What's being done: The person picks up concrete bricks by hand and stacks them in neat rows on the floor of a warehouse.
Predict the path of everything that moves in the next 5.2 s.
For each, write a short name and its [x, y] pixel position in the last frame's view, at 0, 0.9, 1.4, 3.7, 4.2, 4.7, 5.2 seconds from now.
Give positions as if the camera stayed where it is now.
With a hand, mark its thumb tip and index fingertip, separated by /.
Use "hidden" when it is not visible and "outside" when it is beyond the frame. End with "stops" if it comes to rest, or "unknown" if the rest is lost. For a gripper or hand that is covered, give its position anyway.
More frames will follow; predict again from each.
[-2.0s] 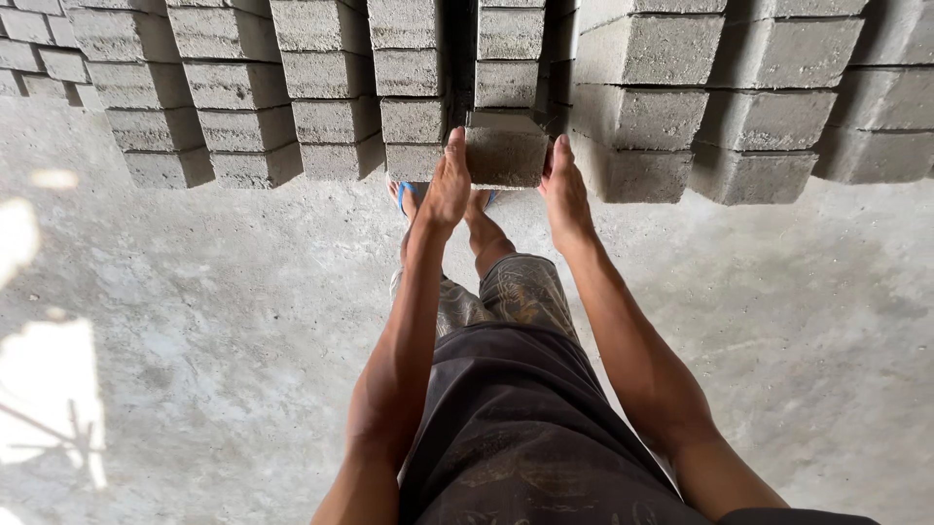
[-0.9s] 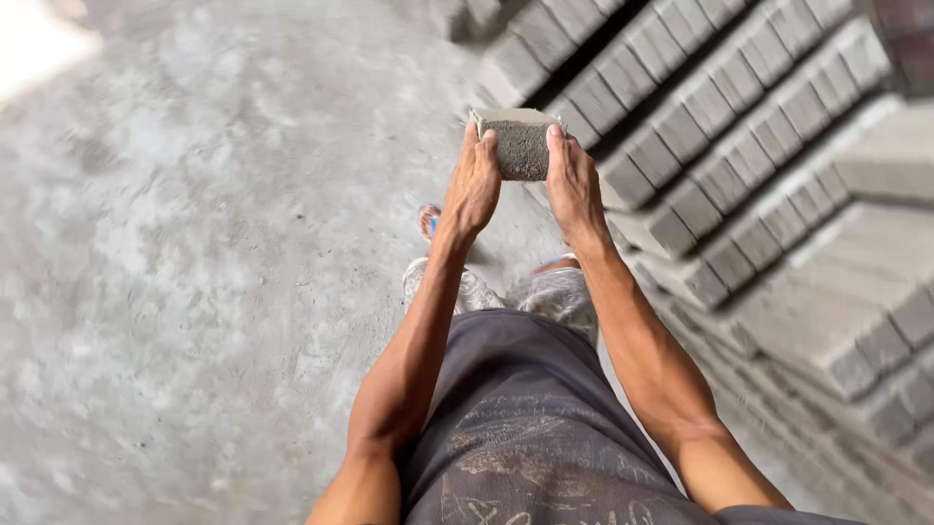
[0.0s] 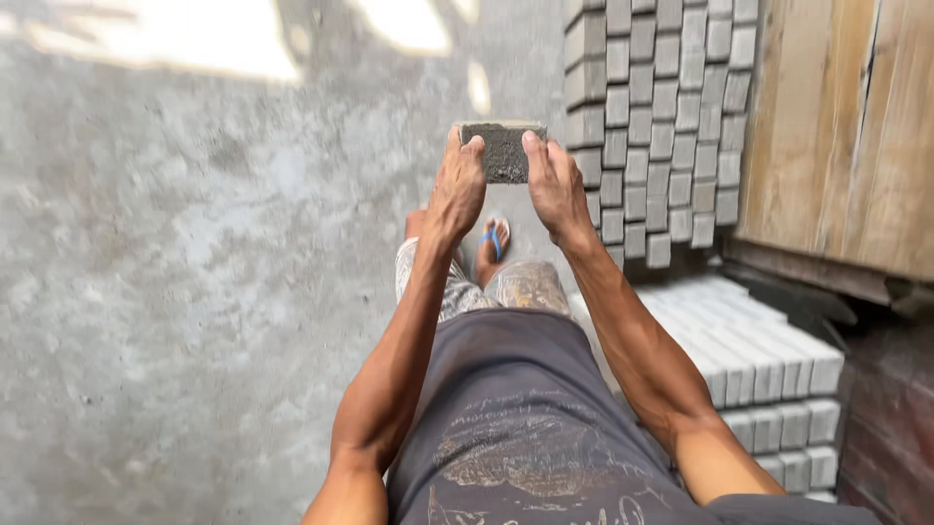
gray concrete brick: [504, 152] outside outside hidden outside stops
left hand: [477, 126]/[457, 117] outside outside outside outside outside outside
right hand: [530, 124]/[527, 162] outside outside unknown

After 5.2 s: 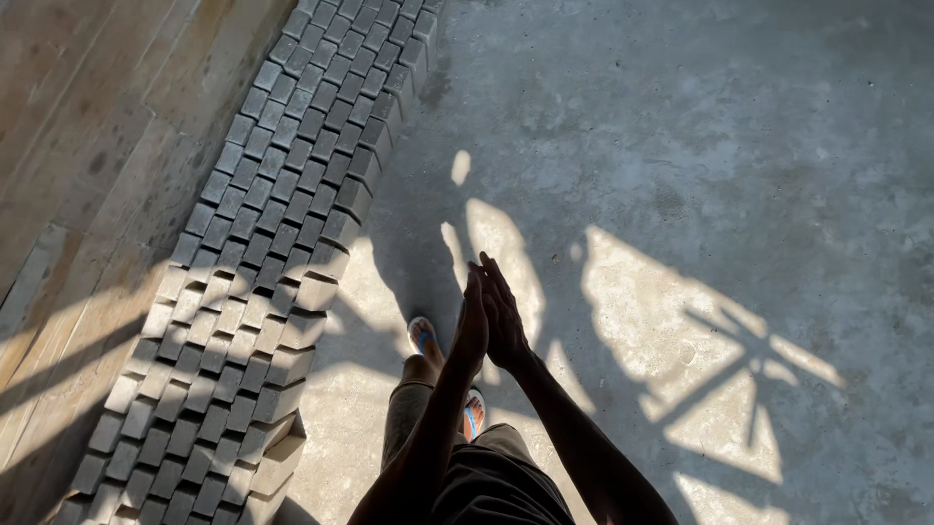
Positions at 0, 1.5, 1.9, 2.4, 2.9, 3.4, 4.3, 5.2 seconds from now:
left hand: [457, 274]/[465, 259] outside outside outside outside outside outside outside
right hand: [481, 291]/[471, 260] outside outside outside outside outside outside outside

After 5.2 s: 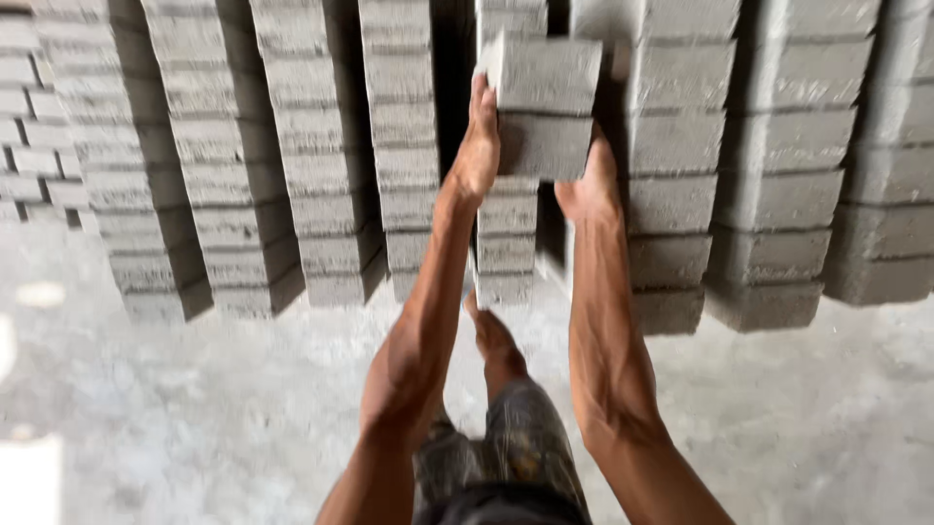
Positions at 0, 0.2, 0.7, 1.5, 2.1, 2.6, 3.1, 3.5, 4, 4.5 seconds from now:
gray concrete brick: [543, 146] [536, 149] [530, 160] outside outside outside outside outside outside outside
left hand: [484, 99]/[477, 79] [485, 113]/[482, 96] [475, 156]/[475, 149] outside/[165, 471] outside outside outside outside outside outside
right hand: [575, 121]/[556, 118] [552, 176]/[576, 140] [572, 181]/[561, 168] outside outside outside outside outside outside outside

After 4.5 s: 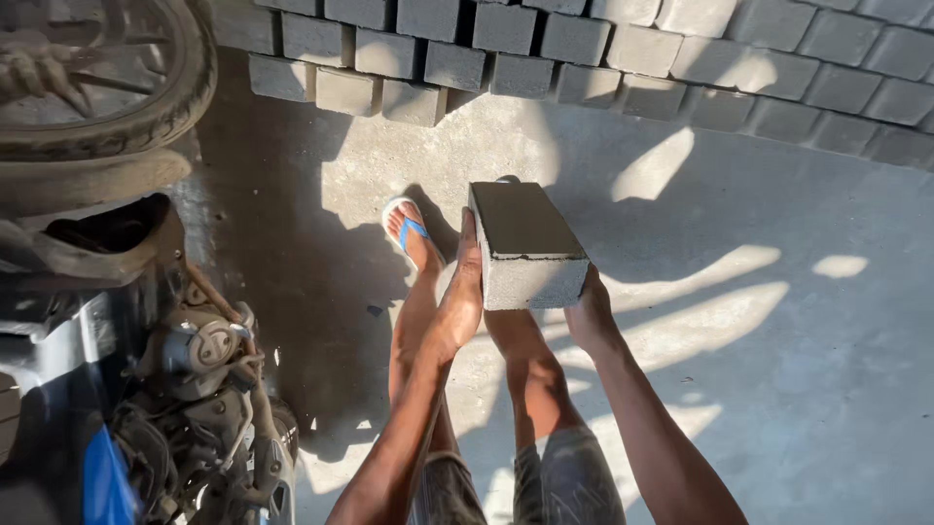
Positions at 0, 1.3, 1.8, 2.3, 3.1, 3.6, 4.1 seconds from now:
gray concrete brick: [527, 245] [489, 148] [478, 111] [478, 111] [478, 111] hidden hidden
left hand: [478, 249]/[473, 210] [446, 153]/[448, 138] [510, 247]/[522, 268] outside outside outside outside
right hand: [561, 239]/[560, 228] [521, 145]/[517, 144] [589, 274]/[563, 244] outside outside outside outside

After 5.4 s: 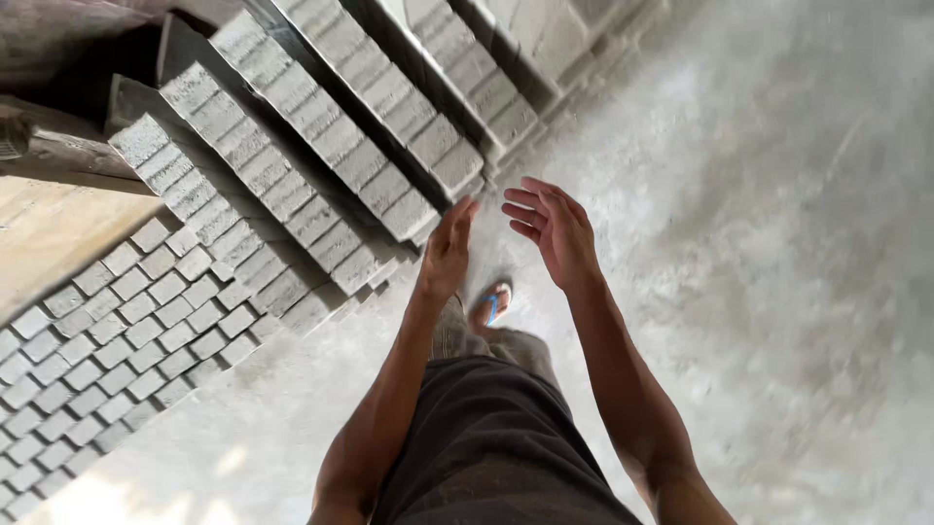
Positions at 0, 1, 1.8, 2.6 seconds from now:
gray concrete brick: hidden outside [399, 122] outside
left hand: [464, 213]/[469, 194] outside/[389, 15] [362, 139]/[372, 151] outside
right hand: [542, 191]/[522, 182] outside [406, 102]/[402, 104] outside

